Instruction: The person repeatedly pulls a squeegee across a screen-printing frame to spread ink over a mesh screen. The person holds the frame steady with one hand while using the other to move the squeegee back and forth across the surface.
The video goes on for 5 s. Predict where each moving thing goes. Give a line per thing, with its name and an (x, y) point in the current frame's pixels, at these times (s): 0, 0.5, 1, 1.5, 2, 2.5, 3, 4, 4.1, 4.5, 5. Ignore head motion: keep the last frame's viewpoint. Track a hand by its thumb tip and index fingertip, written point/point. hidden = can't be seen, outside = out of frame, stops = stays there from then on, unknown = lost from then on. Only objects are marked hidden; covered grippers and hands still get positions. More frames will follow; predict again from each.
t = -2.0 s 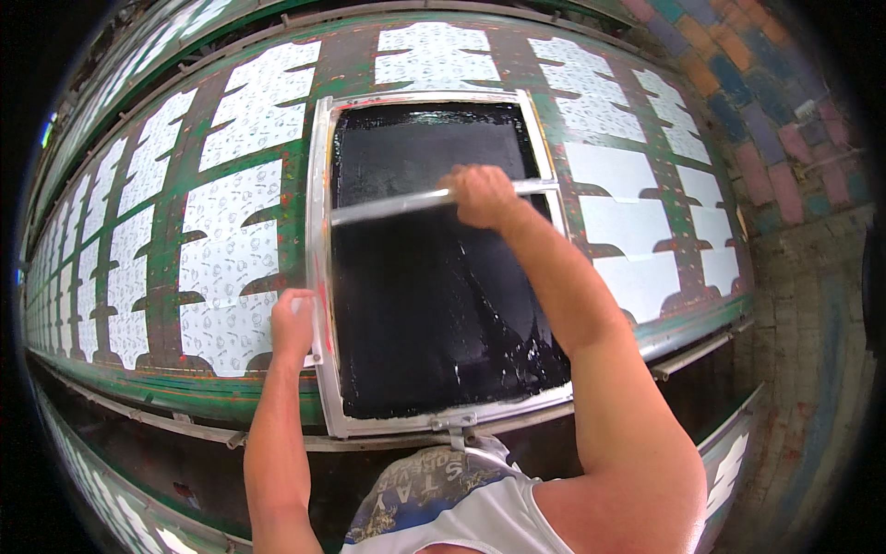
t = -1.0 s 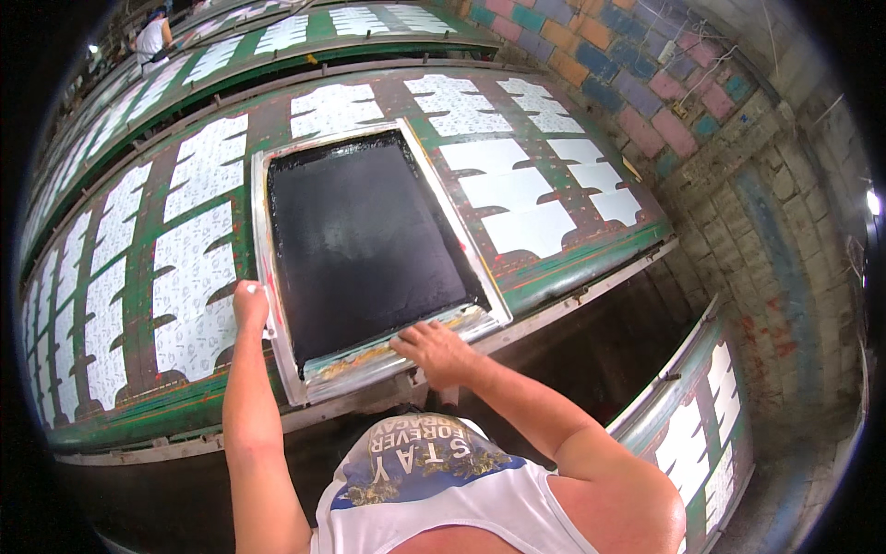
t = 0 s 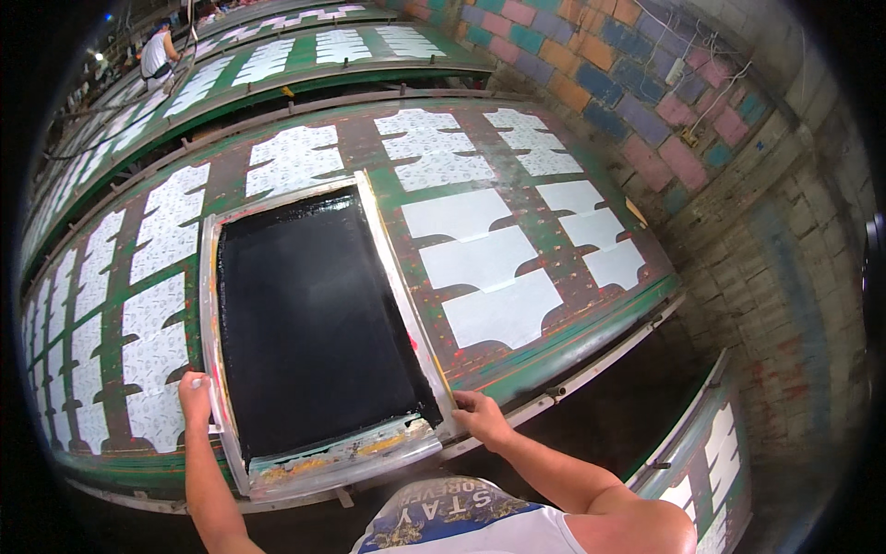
aluminum screen-printing frame with black mesh: (316, 337) (315, 327) (416, 287) (485, 266) (499, 270) (470, 276) (479, 273) (482, 282) (481, 281) (478, 280) (473, 285)
metal-handled squeegee: (346, 461) (346, 461) (346, 461) (346, 461) (346, 461) (511, 383) (532, 364) (508, 349) (508, 343) (468, 222) (440, 173)
left hand: (205, 379)/(204, 380) (199, 362)/(199, 370) (269, 320)/(269, 332) (359, 319)/(361, 326) (372, 318)/(369, 324) (386, 323)/(372, 326) (390, 321)/(394, 317) (385, 324)/(386, 321) (384, 327)/(385, 324) (379, 334)/(380, 333) (386, 345)/(385, 343)
right hand: (451, 413)/(450, 394) (454, 408)/(452, 388) (542, 347)/(541, 336) (588, 329)/(584, 323) (595, 336)/(594, 324) (566, 386)/(558, 369) (568, 352)/(555, 342) (531, 345)/(509, 337) (530, 337)/(507, 330) (488, 225)/(471, 210) (459, 175)/(445, 168)

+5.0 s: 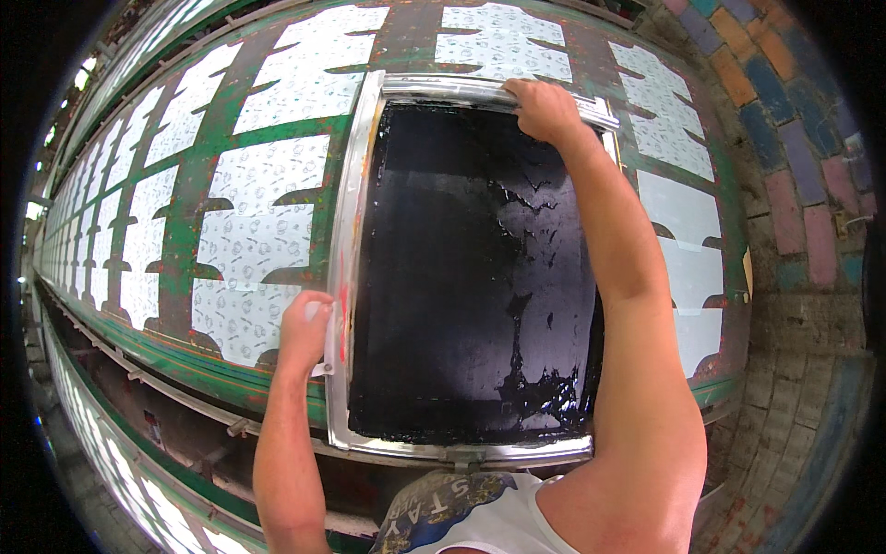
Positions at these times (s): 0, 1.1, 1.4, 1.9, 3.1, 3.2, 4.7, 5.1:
aluminum screen-printing frame with black mesh: (478, 270) (493, 283) (494, 273) (470, 241) (498, 278) (508, 274) (671, 297) (667, 292)
metal-handled squeegee: (498, 97) (488, 417) (471, 436) (491, 456) (491, 456) (491, 456) (491, 456) (656, 410)
left hand: (326, 309)/(328, 303) (336, 283)/(343, 279) (337, 266)/(345, 261) (310, 261)/(309, 257) (297, 305)/(296, 306) (290, 299)/(292, 302) (542, 325)/(532, 328) (567, 328)/(557, 325)
right hand: (525, 109)/(507, 91) (498, 422)/(481, 404) (491, 445)/(472, 422) (572, 446)/(580, 427) (600, 417)/(599, 399) (618, 418)/(617, 399) (706, 387)/(714, 371) (666, 428)/(668, 412)

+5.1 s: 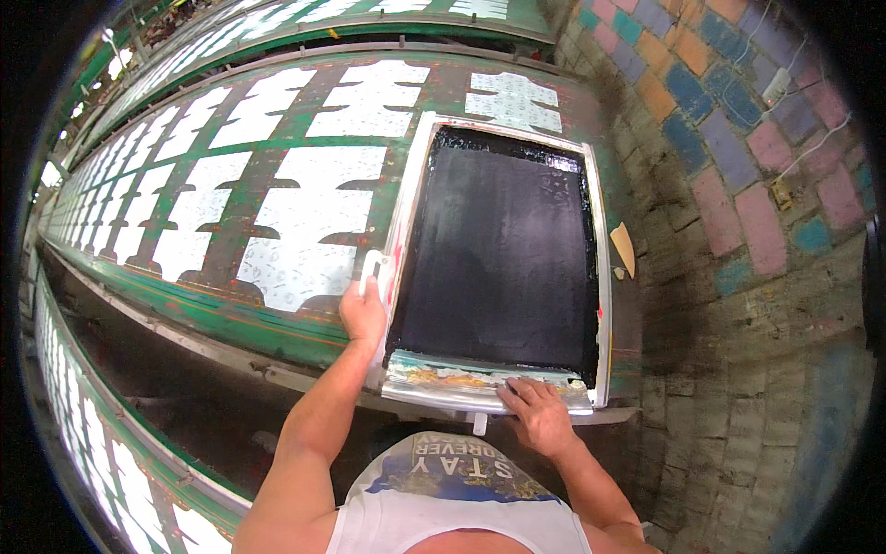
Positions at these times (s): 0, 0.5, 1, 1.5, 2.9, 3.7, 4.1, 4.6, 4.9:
metal-handled squeegee: (487, 388) (497, 355) (505, 337) (495, 344) (514, 140) (512, 260) (499, 378) (499, 394) (525, 386)
left hand: (370, 277)/(371, 281) (374, 276)/(363, 263) (358, 273)/(362, 270) (376, 245)/(378, 243) (374, 270)/(375, 257) (378, 258)/(381, 247) (384, 250)/(383, 241) (363, 240)/(352, 225) (341, 253)/(324, 233)
right hand: (512, 418)/(501, 390) (516, 365)/(504, 342) (525, 350)/(515, 327) (510, 355)/(499, 332) (528, 148)/(516, 136) (528, 265)/(513, 255) (513, 380)/(503, 364) (524, 417)/(505, 392) (626, 406)/(623, 394)

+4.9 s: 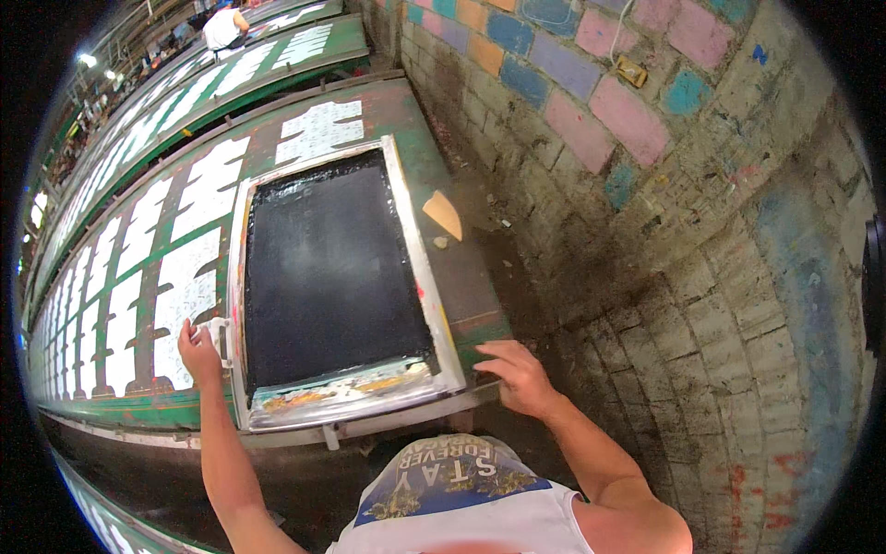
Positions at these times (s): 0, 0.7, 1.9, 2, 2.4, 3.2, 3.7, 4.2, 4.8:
aluminum screen-printing frame with black mesh: (336, 281) (336, 281) (336, 281) (336, 281) (336, 281) (336, 281) (329, 287) (334, 291) (318, 284)
left hand: (204, 328)/(189, 317) (430, 305)/(433, 277) (656, 290)/(666, 285) (641, 270)/(650, 268) (619, 223)/(634, 220) (522, 281)/(522, 285) (245, 360)/(232, 364) (228, 365)/(217, 383) (201, 339)/(188, 369)
right hand: (501, 377)/(480, 366) (561, 364)/(551, 349) (590, 251)/(581, 246) (582, 236)/(573, 232) (536, 223)/(528, 225) (501, 230)/(494, 240) (462, 279)/(443, 292) (459, 279)/(440, 296) (454, 281)/(437, 293)

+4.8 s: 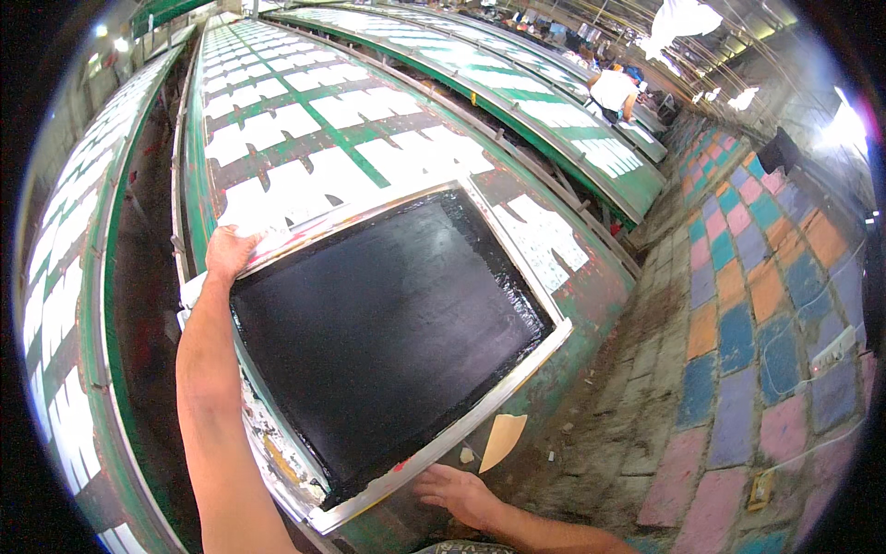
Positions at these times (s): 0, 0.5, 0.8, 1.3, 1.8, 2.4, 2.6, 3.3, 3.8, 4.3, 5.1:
aluminum screen-printing frame with black mesh: (377, 332) (364, 307) (346, 281) (332, 353) (246, 511) hidden hidden hidden hidden outside outside
metal-handled squeegee: (267, 436) (267, 436) (267, 436) (267, 436) (267, 436) (267, 436) (267, 436) (267, 436) (267, 436) (267, 436) (213, 543)
left hand: (262, 236)/(235, 231) (213, 220)/(201, 228) (158, 231)/(156, 242) (149, 419)/(157, 432) unknown
right hand: (432, 485)/(418, 466) (415, 475)/(404, 449) (429, 461)/(425, 406) (519, 418)/(513, 373) (444, 481)/(414, 437) outside unknown

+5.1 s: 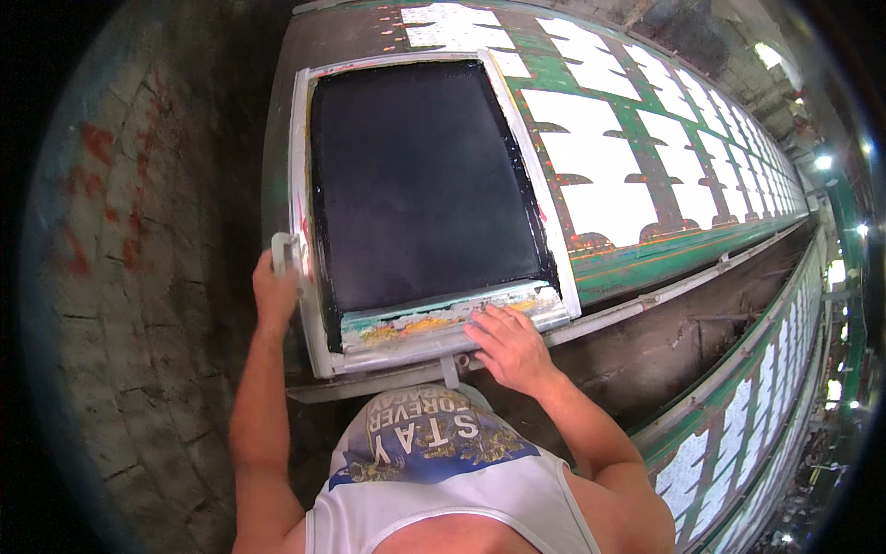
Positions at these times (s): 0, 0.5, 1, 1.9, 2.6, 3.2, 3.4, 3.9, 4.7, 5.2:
metal-handled squeegee: (454, 327) (464, 273) (457, 278) (411, 155) (401, 68) (414, 140) (431, 202) (453, 323) (464, 332) (464, 332)
left hand: (288, 268)/(287, 249) (297, 222)/(298, 214) (295, 222)/(297, 215) (291, 240)/(291, 225) (291, 252)/(290, 236) (288, 243)/(289, 227) (291, 236)/(290, 221) (292, 225)/(291, 212) (269, 234)/(269, 224) (270, 243)/(269, 244)
right hand: (481, 356)/(469, 328) (469, 292)/(443, 266) (455, 285)/(432, 261) (428, 154)/(405, 139) (416, 68)/(395, 60) (430, 139)/(415, 135) (448, 199)/(428, 194) (479, 331)/(454, 316) (548, 301)/(541, 274) (560, 294)/(557, 276)

